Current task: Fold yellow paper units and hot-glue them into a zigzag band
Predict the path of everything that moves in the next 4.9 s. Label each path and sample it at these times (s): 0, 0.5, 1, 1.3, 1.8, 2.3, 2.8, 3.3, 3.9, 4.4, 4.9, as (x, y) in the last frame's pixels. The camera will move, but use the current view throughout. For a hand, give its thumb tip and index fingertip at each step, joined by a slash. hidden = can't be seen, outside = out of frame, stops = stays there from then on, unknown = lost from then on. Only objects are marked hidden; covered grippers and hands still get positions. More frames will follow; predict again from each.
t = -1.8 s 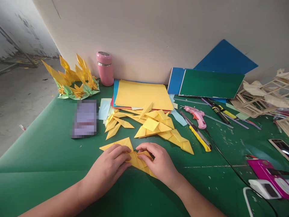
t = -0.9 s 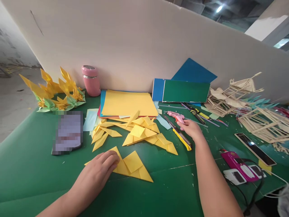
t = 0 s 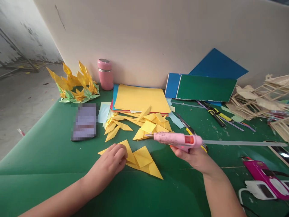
pink hot glue gun: (181, 141) (153, 145) (146, 153) (146, 153) (144, 153) (145, 153) (152, 144) (156, 154) (155, 157) (158, 158) (175, 135)
left hand: (124, 155)/(125, 162) (129, 162)/(127, 162) (131, 162)/(126, 162) (131, 161)/(129, 160) (132, 162)/(130, 158) (126, 159)/(130, 161) (123, 156)/(127, 158) (118, 158)/(121, 162) (121, 158)/(122, 162) (122, 157)/(124, 159) (124, 157)/(129, 160)
right hand: (172, 149)/(168, 146) (146, 155)/(143, 149) (143, 156)/(144, 154) (143, 157)/(145, 154) (143, 158)/(143, 153) (141, 156)/(142, 153) (146, 154)/(145, 153) (154, 165)/(154, 162) (155, 168)/(149, 163) (157, 169)/(151, 163) (172, 145)/(170, 147)

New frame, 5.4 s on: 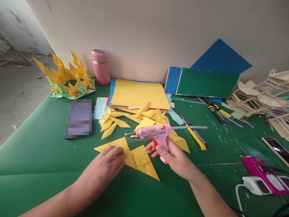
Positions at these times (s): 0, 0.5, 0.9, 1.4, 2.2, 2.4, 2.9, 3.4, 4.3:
pink hot glue gun: (156, 133) (181, 119) (202, 117) (197, 127) (200, 133) stops
yellow paper zigzag band: (129, 157) (129, 156) (130, 155) (130, 156) (130, 157) (130, 157) (130, 160) (130, 158) (121, 156)
folded yellow paper unit: (146, 124) (146, 124) (146, 124) (146, 124) (146, 124) (146, 124) (146, 124) (146, 124) (151, 137)
left hand: (123, 160)/(128, 160) (119, 166)/(126, 164) (123, 164)/(125, 160) unknown
right hand: (157, 143)/(151, 142) (178, 126)/(179, 126) (204, 124)/(199, 133) (197, 129)/(201, 132) (136, 159)/(132, 161) (136, 159)/(133, 163) (136, 161)/(133, 167) (146, 143)/(140, 143) (159, 143)/(154, 145)

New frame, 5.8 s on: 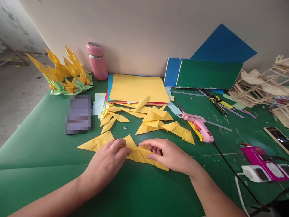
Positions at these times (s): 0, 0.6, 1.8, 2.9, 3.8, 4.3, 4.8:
folded yellow paper unit: (149, 155) (144, 152) (143, 151) (141, 153) (142, 151) stops
left hand: (124, 152)/(128, 154) (130, 155)/(121, 150) (131, 156)/(120, 150) (129, 154)/(128, 150) (127, 152)/(128, 145) (127, 151)/(126, 146) (127, 151)/(126, 147)
right hand: (147, 155)/(138, 147) (140, 152)/(131, 147) (142, 151)/(133, 148) (138, 145)/(132, 147) (183, 154)/(178, 155) unknown

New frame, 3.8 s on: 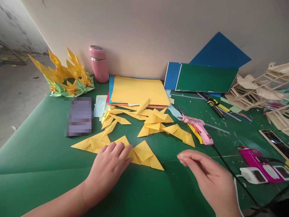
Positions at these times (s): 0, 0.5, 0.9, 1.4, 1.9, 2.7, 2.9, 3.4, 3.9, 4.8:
pink hot glue gun: (199, 127) (199, 127) (199, 127) (199, 127) (199, 127) (238, 123) (205, 134) (153, 135) (147, 139) (149, 139)
left hand: (129, 155)/(130, 147) (129, 154)/(128, 149) (129, 154)/(128, 150) (131, 155)/(129, 151) (130, 155)/(130, 150) (127, 155)/(126, 159) (129, 155)/(127, 158) (132, 160)/(128, 158) (132, 159)/(129, 157) (128, 155)/(129, 159)

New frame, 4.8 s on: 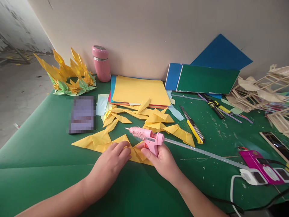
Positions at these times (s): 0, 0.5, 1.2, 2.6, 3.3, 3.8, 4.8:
pink hot glue gun: (149, 137) (164, 139) (155, 151) (170, 142) (198, 122) (194, 128) (196, 131)
left hand: (128, 152)/(130, 157) (129, 153)/(130, 154) (125, 153)/(128, 157) (126, 152)/(129, 158) (129, 152)/(131, 154) (127, 152)/(131, 155) (133, 157)/(132, 154)
right hand: (140, 148)/(138, 146) (159, 147)/(156, 147) (153, 158)/(154, 162) (168, 145)/(167, 150) (197, 125)/(200, 124) (191, 128)/(202, 130) (141, 158)/(137, 160)

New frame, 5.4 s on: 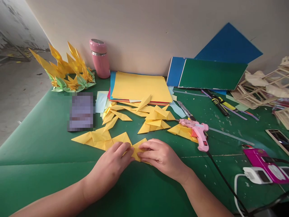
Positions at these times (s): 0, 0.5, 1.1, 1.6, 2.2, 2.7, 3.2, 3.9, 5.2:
yellow paper zigzag band: (116, 145) (107, 146) (105, 149) (105, 146) (103, 144) (103, 145) (102, 142) (91, 150) (87, 153)
folded yellow paper unit: (142, 149) (136, 152) (138, 154) (137, 158) (133, 152) (130, 150) stops
folded yellow paper unit: (153, 124) (153, 124) (151, 131) (147, 140) (150, 144) (159, 148) (160, 147) (155, 148) (151, 145)
left hand: (133, 155)/(132, 156) (127, 153)/(132, 160) (126, 152)/(130, 158) (125, 155)/(132, 161) (125, 156)/(132, 157) (124, 169)/(134, 160) (112, 153)/(131, 159) (120, 153)/(122, 161) (116, 155)/(124, 162)
right hand: (140, 157)/(136, 160) (134, 159)/(134, 163) (154, 132)/(148, 131) (152, 137)/(149, 140) (151, 144)/(145, 138) (156, 144)/(153, 142) (157, 142)/(155, 138) (150, 144)/(148, 139) (149, 139)/(148, 130)

